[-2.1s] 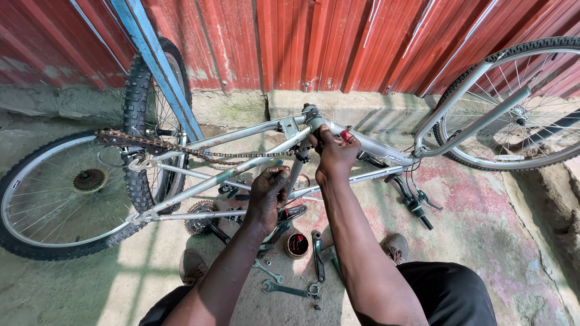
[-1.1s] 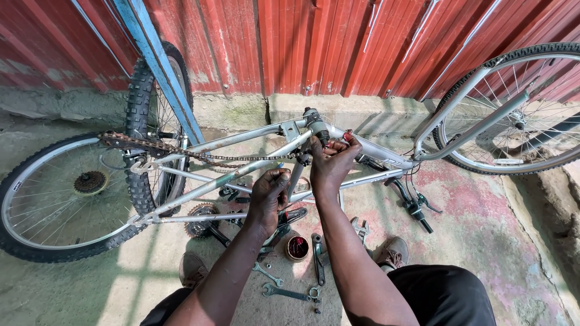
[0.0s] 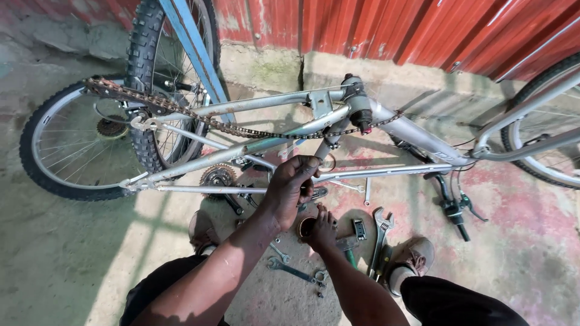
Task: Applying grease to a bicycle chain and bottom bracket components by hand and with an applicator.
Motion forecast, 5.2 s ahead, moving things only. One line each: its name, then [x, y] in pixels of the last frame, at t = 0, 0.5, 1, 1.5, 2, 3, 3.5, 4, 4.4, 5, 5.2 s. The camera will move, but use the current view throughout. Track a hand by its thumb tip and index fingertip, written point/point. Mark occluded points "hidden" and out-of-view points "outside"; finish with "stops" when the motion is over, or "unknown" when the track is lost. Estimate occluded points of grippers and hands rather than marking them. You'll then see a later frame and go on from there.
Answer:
tan jar of red grease: [308, 228] [313, 221] [331, 170] [330, 163] [329, 162] [321, 167] [322, 164] [321, 165] [320, 173] [328, 185] [323, 165]
left hand: [314, 161]/[318, 165] [317, 161]/[317, 168] [317, 162]/[308, 168] [331, 172]/[304, 140] [328, 172]/[303, 140] [324, 161]/[305, 161] [323, 160]/[301, 161] [320, 160]/[293, 156] [320, 166]/[291, 158] [344, 167]/[308, 168] [316, 157]/[305, 162]
right hand: [300, 240]/[321, 205] [302, 230]/[320, 205] [307, 188]/[352, 154] [322, 213]/[327, 188] [335, 210]/[342, 176] [368, 141]/[375, 135] [357, 126]/[373, 111] [349, 186]/[333, 174] [328, 219]/[335, 198] [331, 216]/[331, 184] [334, 210]/[330, 181]

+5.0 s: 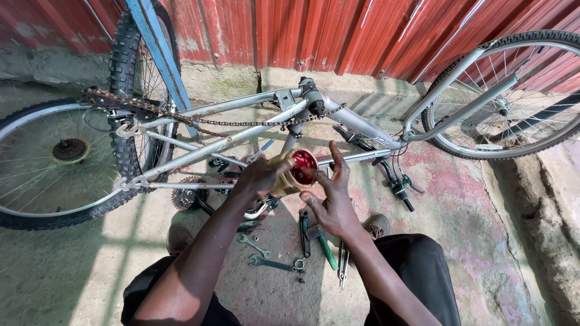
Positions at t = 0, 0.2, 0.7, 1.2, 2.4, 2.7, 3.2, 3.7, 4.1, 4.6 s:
tan jar of red grease: [294, 172] [288, 160] [288, 154] [287, 153] [283, 153] [284, 155] stops
left hand: [306, 160]/[276, 170] [282, 157]/[273, 166] [280, 151]/[272, 160] [283, 146]/[274, 156] [286, 146]/[276, 155] [283, 149]/[277, 159] [279, 150]/[274, 161] [284, 151]/[275, 160] [282, 152]/[275, 162] [281, 154]/[275, 165]
right hand: [299, 195]/[296, 171] [301, 192]/[295, 169] [296, 192]/[299, 163] [291, 194]/[296, 166] [306, 108]/[320, 109] [303, 111]/[318, 104] [300, 111]/[319, 111] [304, 128]/[327, 119] [299, 113]/[324, 100] [300, 120]/[320, 104]

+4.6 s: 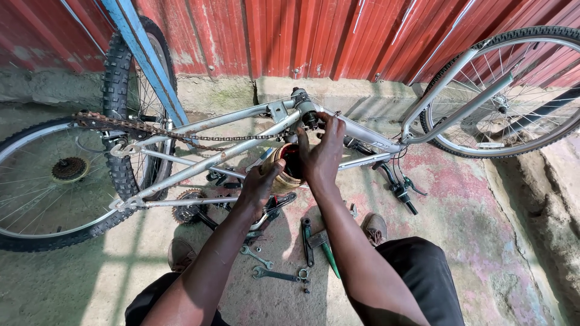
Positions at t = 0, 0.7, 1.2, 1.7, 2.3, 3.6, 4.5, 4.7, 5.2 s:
right hand: [299, 129]/[318, 113] [299, 126]/[314, 112] [301, 121]/[316, 113] [306, 121]/[321, 116] [305, 119]/[319, 116] [303, 123]/[319, 117] [308, 115]/[321, 116] [319, 112]/[324, 120] [301, 122]/[316, 115]

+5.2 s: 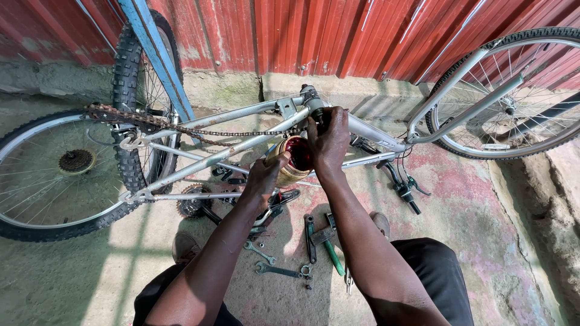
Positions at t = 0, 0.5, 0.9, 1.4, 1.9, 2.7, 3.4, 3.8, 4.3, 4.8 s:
right hand: [309, 117]/[324, 111] [310, 118]/[323, 112] [315, 114]/[327, 114] [330, 106]/[323, 118] [311, 112]/[332, 114] [319, 110]/[329, 116] [323, 107]/[319, 116] [316, 108]/[325, 115] [311, 117]/[322, 111] [319, 108]/[324, 115]

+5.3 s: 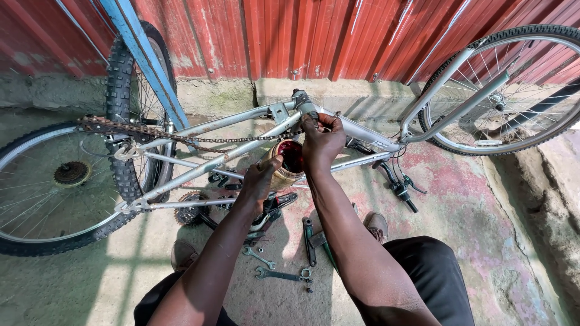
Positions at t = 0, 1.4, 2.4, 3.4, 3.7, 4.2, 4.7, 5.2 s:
right hand: [306, 115]/[317, 117] [313, 114]/[320, 121] [305, 118]/[317, 119] [301, 122]/[323, 117] [300, 121]/[318, 126] [320, 110]/[311, 114] [308, 125]/[315, 116] [318, 114]/[314, 123]

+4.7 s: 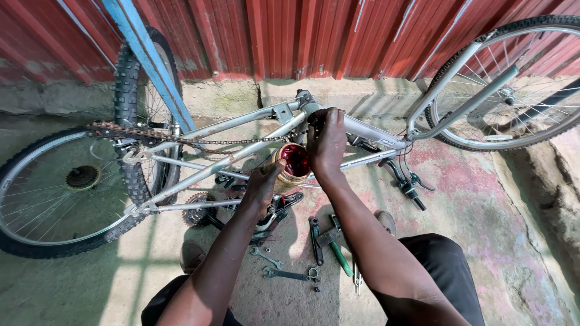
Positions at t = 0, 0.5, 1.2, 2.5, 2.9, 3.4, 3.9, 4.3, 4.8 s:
tan jar of red grease: [289, 166] [290, 167] [289, 167] [291, 168] [290, 170] [290, 171] [291, 174] [295, 176] [280, 163]
left hand: [283, 163]/[277, 173] [285, 163]/[280, 173] [288, 161]/[278, 171] [288, 164]/[276, 173] [291, 164]/[277, 173] [291, 163]/[277, 172] [291, 167]/[281, 176] [294, 171]/[284, 180] [277, 155]/[265, 165]
right hand: [312, 126]/[318, 118] [322, 115]/[317, 124] [314, 112]/[323, 118] [311, 121]/[322, 118] [319, 116]/[322, 117] [316, 113]/[325, 124] [311, 123]/[322, 119] stops

